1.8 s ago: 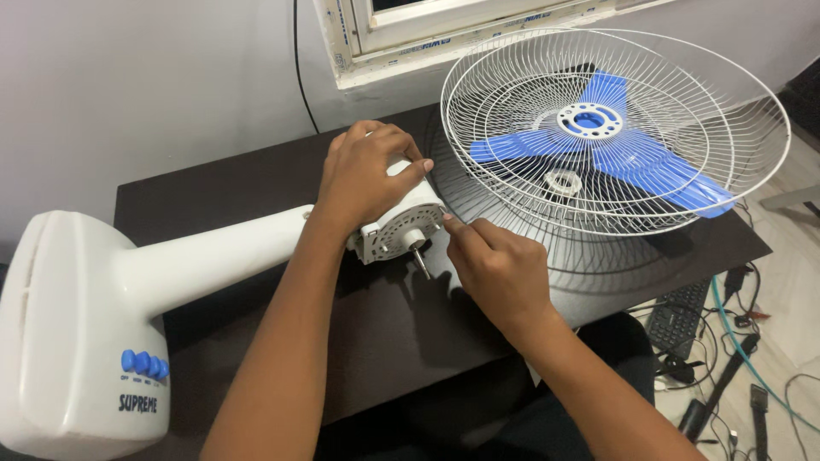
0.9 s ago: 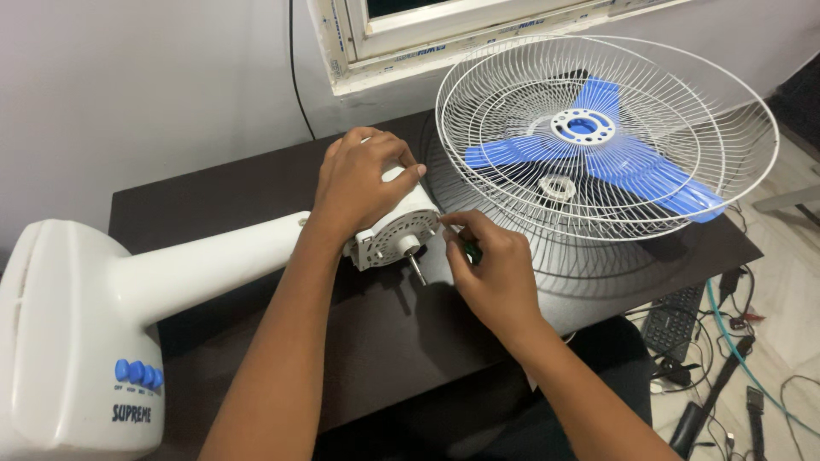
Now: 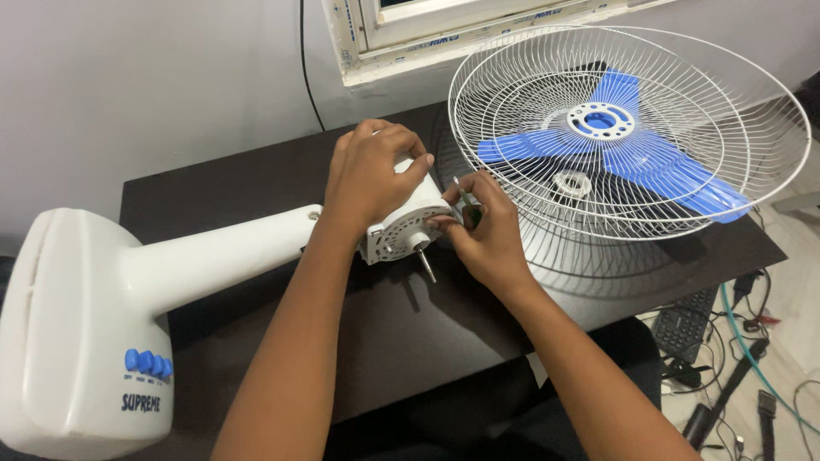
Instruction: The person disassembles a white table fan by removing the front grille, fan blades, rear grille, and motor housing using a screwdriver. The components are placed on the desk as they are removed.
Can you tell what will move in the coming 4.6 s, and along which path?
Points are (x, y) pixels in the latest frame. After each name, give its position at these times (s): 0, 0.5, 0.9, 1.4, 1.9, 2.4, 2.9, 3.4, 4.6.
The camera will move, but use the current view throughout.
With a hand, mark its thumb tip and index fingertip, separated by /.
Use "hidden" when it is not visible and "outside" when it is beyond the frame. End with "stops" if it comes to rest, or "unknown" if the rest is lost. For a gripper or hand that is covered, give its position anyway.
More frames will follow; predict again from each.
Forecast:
small green screwdriver: (469, 211) (470, 218) (473, 228) (464, 221) (471, 227) (431, 267) (414, 278) (446, 268) (495, 140)
left hand: (430, 163)/(419, 164) (432, 154)/(423, 154) (378, 254)/(360, 239) (384, 264)/(369, 259) (385, 259)/(369, 250) (284, 277)/(260, 222) (287, 256)/(271, 207) (294, 262)/(282, 219) (313, 273)/(288, 231)
right hand: (430, 219)/(451, 202) (432, 221)/(452, 205) (434, 226)/(451, 200) (426, 228)/(451, 225) (431, 228)/(456, 209) (415, 264)/(447, 274) (409, 275)/(419, 247) (418, 251)/(428, 241) (444, 152)/(455, 118)

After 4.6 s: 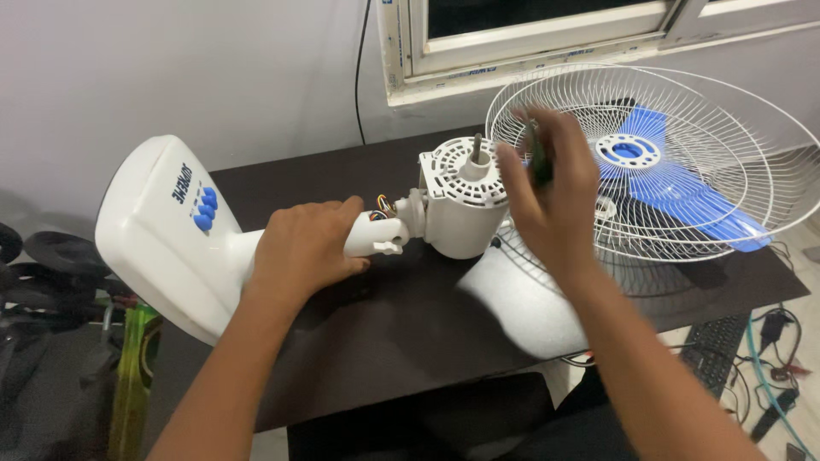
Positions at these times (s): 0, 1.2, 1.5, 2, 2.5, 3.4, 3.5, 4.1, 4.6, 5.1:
small green screwdriver: (538, 156) (386, 237) (407, 242) (405, 239) (433, 270) (418, 259) stops
right hand: (493, 164)/(505, 136) (379, 242)/(410, 247) (394, 242)/(398, 273) (387, 252)/(403, 243) (422, 268)/(424, 263) (423, 265)/(404, 273) (423, 266)/(410, 266) (422, 269)/(421, 250) stops

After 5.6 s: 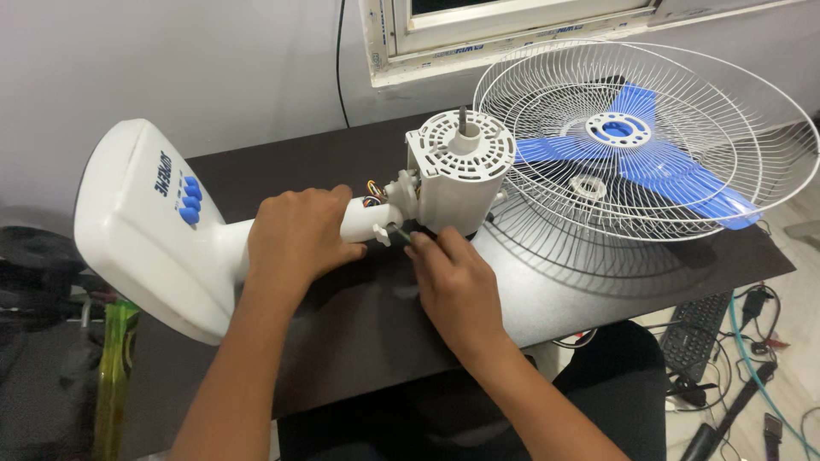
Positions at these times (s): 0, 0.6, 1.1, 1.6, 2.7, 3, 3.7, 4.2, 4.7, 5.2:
white table fan body: (297, 233) (301, 233) (306, 243) (306, 242) (301, 229) (308, 225) (309, 226) (309, 226) (309, 229) (308, 217)
small green screwdriver: (405, 238) (401, 238) (422, 245) (434, 261) (426, 254) (423, 253) (417, 249) (413, 247) (420, 239) (414, 246)
left hand: (362, 248)/(335, 216) (363, 247)/(337, 216) (365, 249)/(346, 224) (364, 251)/(348, 224) (363, 226)/(347, 209) (365, 221)/(352, 205) (367, 218)/(352, 204) (368, 221)/(351, 208) (364, 220)/(352, 205) (351, 193)/(351, 196)
right hand: (412, 248)/(417, 236) (403, 252)/(410, 241) (421, 255)/(434, 247) (421, 257)/(423, 265) (415, 252)/(419, 246) (425, 245)/(408, 265) (411, 257)/(411, 255) (425, 251)/(416, 259) (420, 248)/(419, 233) (417, 252)/(398, 260)

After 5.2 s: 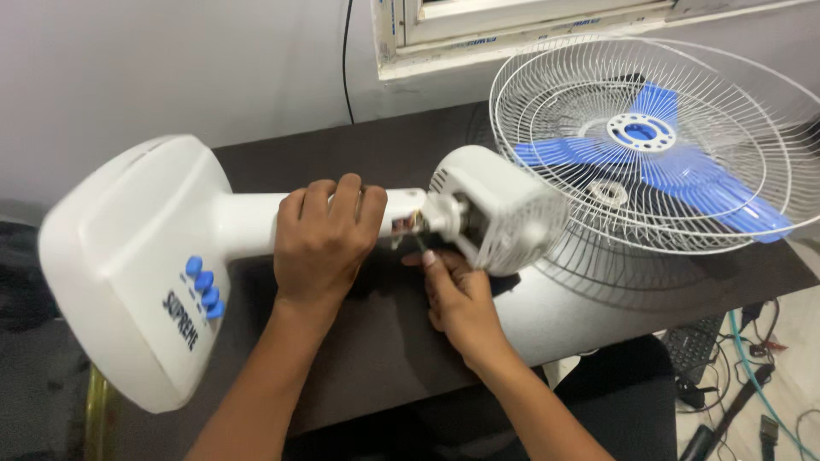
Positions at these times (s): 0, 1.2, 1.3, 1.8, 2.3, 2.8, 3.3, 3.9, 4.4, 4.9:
white table fan body: (310, 220) (292, 220) (285, 231) (278, 219) (283, 214) stops
small green screwdriver: (423, 250) (422, 261) (425, 268) (428, 242) (431, 221) (419, 218) (416, 207) (414, 207) (409, 199) (403, 193)
left hand: (358, 194)/(358, 197) (348, 200)/(350, 192) (346, 219)/(344, 203) (352, 239)/(341, 187) (357, 231)/(346, 178) (358, 234)/(345, 181) stops
right hand: (426, 256)/(405, 264) (412, 267)/(405, 254) (411, 269)/(403, 260) (420, 247)/(413, 228) (422, 223)/(418, 204) (417, 225)/(414, 201) (406, 224)/(425, 205) (411, 220)/(432, 232) (410, 210)/(432, 223) (416, 207)/(442, 216)

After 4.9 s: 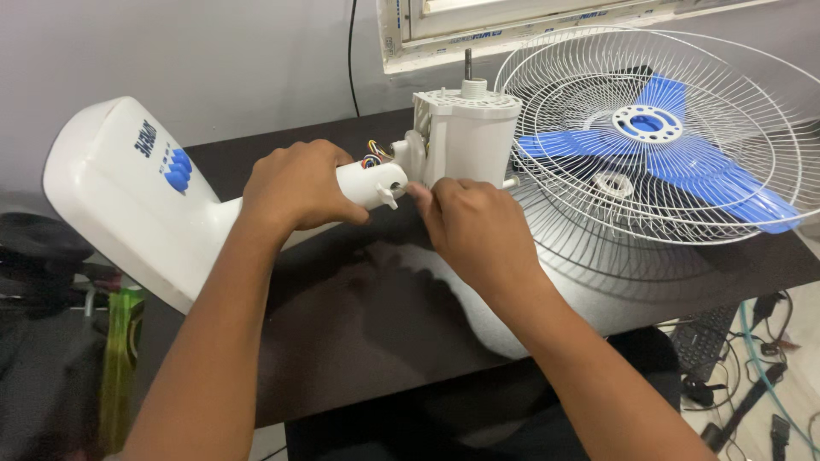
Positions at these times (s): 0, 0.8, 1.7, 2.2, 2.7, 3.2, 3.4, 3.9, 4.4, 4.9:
left hand: (355, 229)/(347, 178) (357, 228)/(348, 173) (358, 226)/(349, 175) (357, 225)/(348, 174) (358, 224)/(348, 173) (357, 227)/(350, 177) (377, 226)/(362, 167) (378, 218)/(372, 159) stops
right hand: (417, 200)/(443, 210) (415, 195)/(445, 210) (417, 207)/(418, 194) (423, 210)/(415, 187) (430, 210)/(422, 196) (419, 204)/(418, 192) (409, 208)/(425, 200) (421, 201)/(416, 185) (431, 202)/(415, 185) (409, 196)/(431, 201)

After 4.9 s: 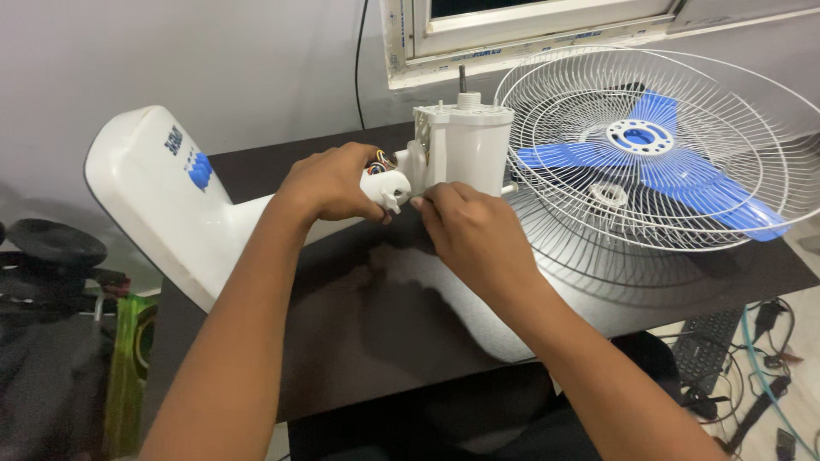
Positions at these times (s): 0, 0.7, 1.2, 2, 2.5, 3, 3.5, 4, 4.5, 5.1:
white table fan body: (305, 210) (304, 209) (303, 208) (305, 210) (305, 211) (305, 211) (306, 213) (306, 213) (318, 234) (339, 261)
small green screwdriver: (409, 195) (410, 196) (408, 196) (407, 197) (407, 197) (408, 198) (397, 201) (410, 210) (423, 219) (429, 124)
left hand: (383, 226)/(378, 166) (380, 225)/(378, 164) (381, 225)/(379, 166) (380, 229)/(380, 166) (379, 229)/(380, 168) (379, 231)/(380, 170) (380, 230)/(382, 170) (381, 231)/(380, 168) (393, 228)/(389, 189) (403, 238)/(406, 208)
right hand: (415, 204)/(436, 209) (415, 207)/(430, 206) (423, 213)/(420, 200) (423, 221)/(420, 204) (429, 216)/(430, 211) (421, 211)/(431, 208) (428, 223)/(431, 219) (430, 222)/(431, 219) (449, 240)/(457, 240) (428, 157)/(455, 178)

